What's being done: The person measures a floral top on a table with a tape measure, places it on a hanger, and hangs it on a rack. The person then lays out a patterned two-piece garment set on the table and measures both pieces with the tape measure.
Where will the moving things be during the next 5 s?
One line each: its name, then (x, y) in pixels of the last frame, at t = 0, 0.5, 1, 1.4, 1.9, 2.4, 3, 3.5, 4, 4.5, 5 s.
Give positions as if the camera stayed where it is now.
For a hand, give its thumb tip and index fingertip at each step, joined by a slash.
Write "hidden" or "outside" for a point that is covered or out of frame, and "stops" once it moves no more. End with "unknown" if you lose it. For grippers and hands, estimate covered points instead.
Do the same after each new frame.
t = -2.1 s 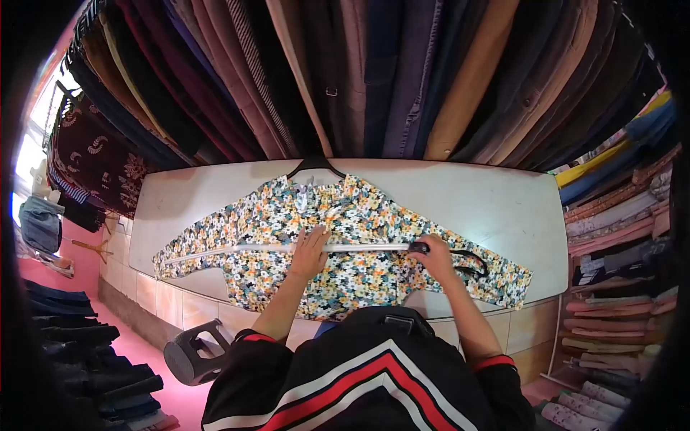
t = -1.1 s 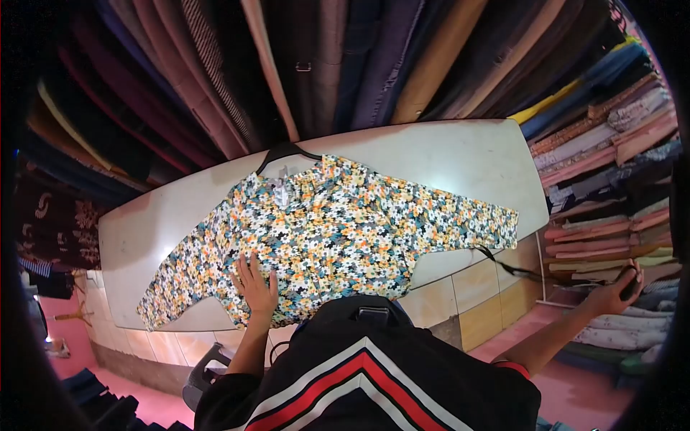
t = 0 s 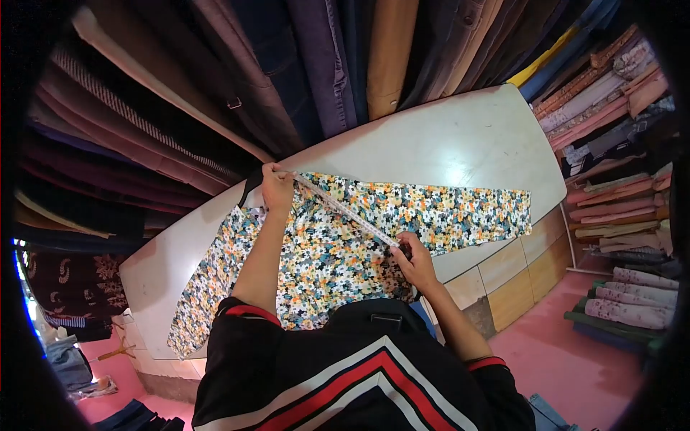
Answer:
black tape measure with strap: (405, 250) (436, 265) (436, 268) (423, 263) (395, 266) (419, 246) (417, 201) (433, 194) (488, 194) (485, 192) (542, 195)
left hand: (293, 172)/(278, 168) (299, 173)/(283, 169) (297, 172)/(282, 168) (323, 210)/(321, 209) (356, 250)/(364, 250) (363, 232)/(358, 227) (343, 190)/(343, 190) (302, 182)/(296, 184) (303, 178)/(295, 181) (462, 196)/(460, 178) (475, 201)/(476, 193)
right hand: (393, 250)/(400, 238) (430, 260)/(432, 261) (431, 265)/(434, 263) (413, 261)/(418, 259) (383, 269)/(383, 263) (411, 251)/(406, 249) (408, 205)/(405, 202) (425, 194)/(427, 193) (482, 194)/(487, 193) (482, 191)/(484, 192) (534, 196)/(535, 195)

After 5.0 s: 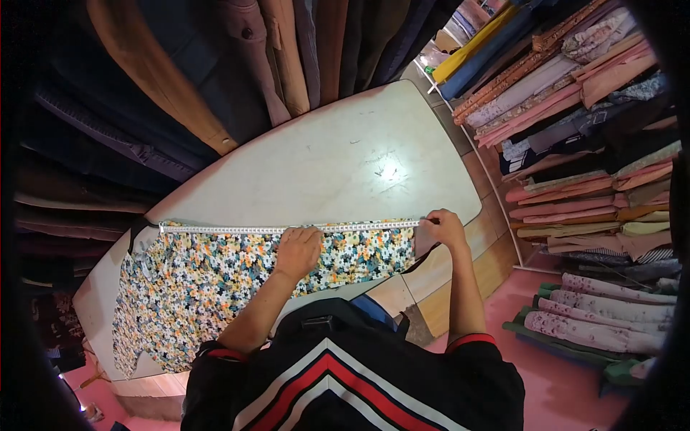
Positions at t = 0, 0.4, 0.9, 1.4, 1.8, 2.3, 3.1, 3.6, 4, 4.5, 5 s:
floral top on black hanger: (203, 293) (203, 293) (203, 293) (183, 301) stops
black tape measure with strap: (433, 221) (430, 221) (422, 220) (359, 233) (339, 244) (330, 253) (343, 268) (344, 265) (359, 238) (436, 168) (347, 216)
left hand: (318, 244)/(320, 234) (317, 244)/(321, 234) (287, 252)/(270, 225) (266, 278)/(242, 249) (267, 301)/(244, 267) (297, 232)/(302, 235) (288, 200)/(284, 199) (287, 201)/(282, 196) (281, 267)/(275, 248) (221, 359)/(215, 353) (229, 394)/(222, 391)
right hand: (419, 223)/(425, 220) (421, 222)/(427, 221) (410, 227)/(431, 211) (339, 242)/(353, 228) (317, 251)/(311, 241) (310, 260)/(304, 243) (332, 270)/(329, 250) (333, 267)/(331, 246) (342, 248)/(344, 234) (425, 207)/(431, 167) (322, 235)/(337, 208)

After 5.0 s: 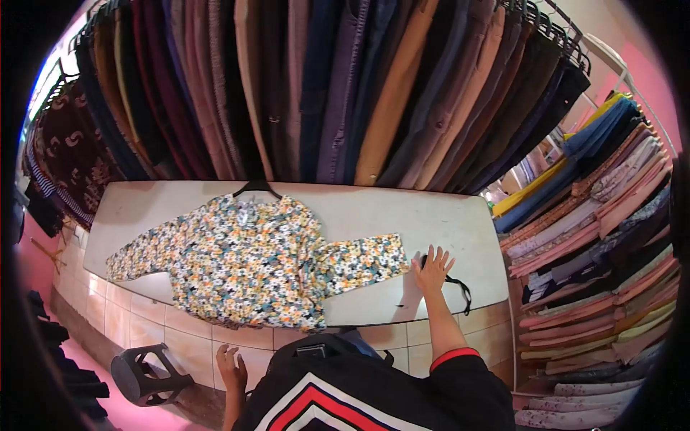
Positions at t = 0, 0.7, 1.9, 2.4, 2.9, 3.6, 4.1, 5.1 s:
floral top on black hanger: (248, 262) (248, 262) (243, 257) (224, 269) (154, 208) (190, 242) (194, 244) (204, 236)
left hand: (238, 358)/(235, 351) (219, 374)/(216, 369) (229, 214)/(229, 205) (168, 235)/(164, 233) (93, 227)/(96, 232) (116, 244)/(114, 249) (119, 250)/(119, 260) (207, 273)/(195, 255)
right hand: (413, 262)/(430, 248) (356, 273)/(375, 259) (290, 293)/(303, 281) (325, 312)/(337, 309) (199, 128)/(213, 102) (238, 257)/(249, 237) (242, 274)/(256, 258) (333, 230)/(331, 215)

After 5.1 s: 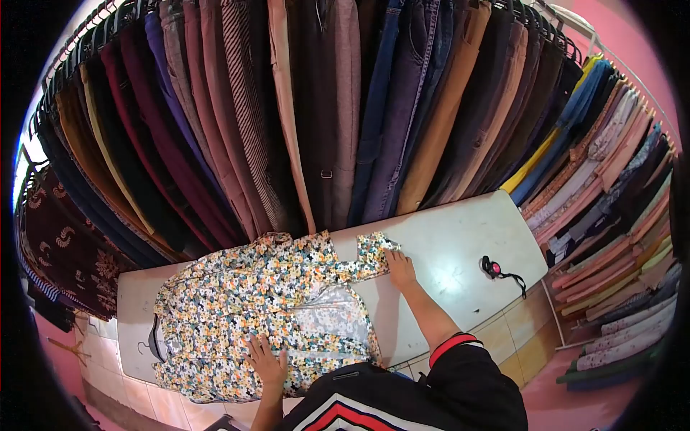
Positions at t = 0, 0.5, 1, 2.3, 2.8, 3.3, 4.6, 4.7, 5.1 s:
black tape measure with strap: (492, 268) (492, 268) (492, 268) (492, 268) (492, 268) (492, 268) (498, 273) (511, 271) (417, 296)
left hand: (284, 351)/(262, 337) (282, 351)/(261, 335) (277, 345)/(259, 335) (298, 289)/(298, 286) (293, 304)/(298, 300) (334, 304)/(320, 279) (231, 370)/(221, 365) (216, 371)/(206, 366) (182, 354)/(170, 347)
right hand: (394, 267)/(388, 253) (424, 274)/(421, 267) (433, 255)/(427, 251) (408, 226)/(411, 221) (433, 278)/(428, 276) (391, 269)/(396, 251) (491, 269)/(502, 263) (507, 264)/(512, 261) (423, 287)/(420, 280)

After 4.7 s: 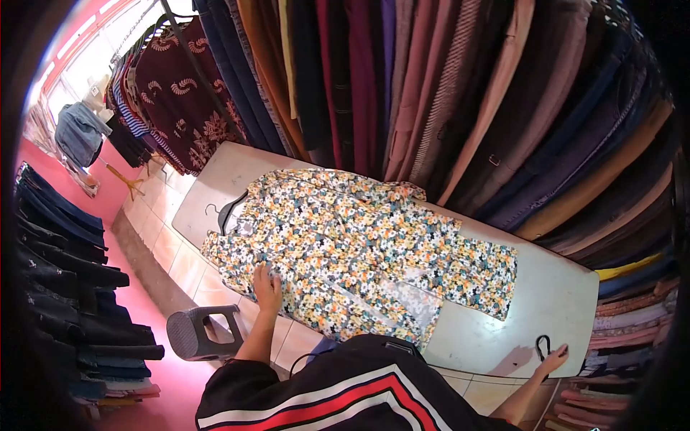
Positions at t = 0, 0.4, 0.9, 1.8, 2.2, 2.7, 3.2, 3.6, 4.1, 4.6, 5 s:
black tape measure with strap: (562, 352) (503, 320) (401, 298) (421, 277) (370, 265) (327, 249) (370, 245) (417, 259) (420, 259) (484, 281) (528, 299)
left hand: (275, 277)/(268, 267) (249, 242)/(240, 230) (281, 226)/(280, 207) (269, 216)/(276, 213) (304, 240)/(307, 233) (293, 224)/(296, 223) (248, 198)/(247, 199) (248, 196)/(247, 198) (356, 248)/(357, 233) (399, 277)/(405, 261) (398, 275)/(406, 260)
right hand: (564, 344)/(568, 344) (517, 317)/(517, 309) (404, 301)/(410, 290) (424, 294)/(421, 279) (364, 281)/(381, 264) (333, 256)/(338, 255) (373, 251)/(377, 252) (415, 264)/(421, 264) (420, 263)/(422, 264) (472, 278)/(474, 281) (516, 302)/(519, 302)

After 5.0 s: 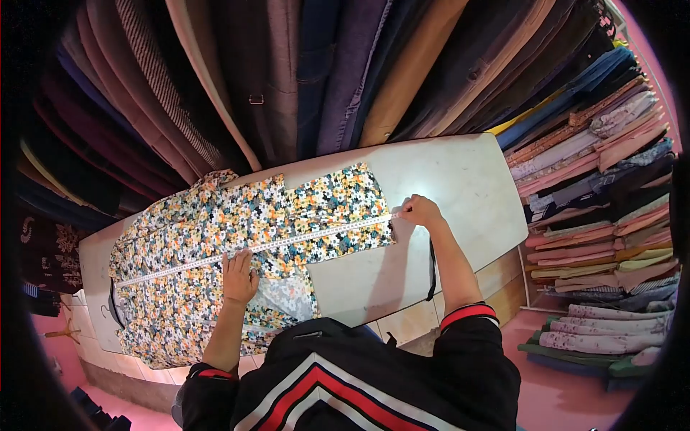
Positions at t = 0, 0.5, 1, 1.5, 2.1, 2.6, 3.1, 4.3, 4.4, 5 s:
floral top on black hanger: (221, 267) (221, 267) (221, 267) (221, 267) (221, 267) (221, 267) (212, 268) (181, 342) (180, 341) (164, 349)
black tape measure with strap: (409, 210) (412, 211) (392, 222) (459, 171) (418, 227) (405, 239) stops
left hand: (252, 272)/(249, 253) (252, 272)/(250, 252) (250, 271)/(239, 249) (251, 271)/(241, 252) (250, 271)/(240, 253) (121, 331)/(115, 332) (112, 314)/(113, 316) (142, 391)/(134, 381) (132, 386)/(124, 378) (98, 370)/(92, 360)
right hand: (399, 217)/(405, 213) (404, 219)/(407, 211) (383, 231)/(390, 219) (450, 169)/(457, 164) (414, 222)/(426, 219) (294, 266)/(312, 246) (257, 309)/(259, 297) (199, 425)/(200, 425) (193, 425)/(195, 426) (163, 422)/(162, 417)

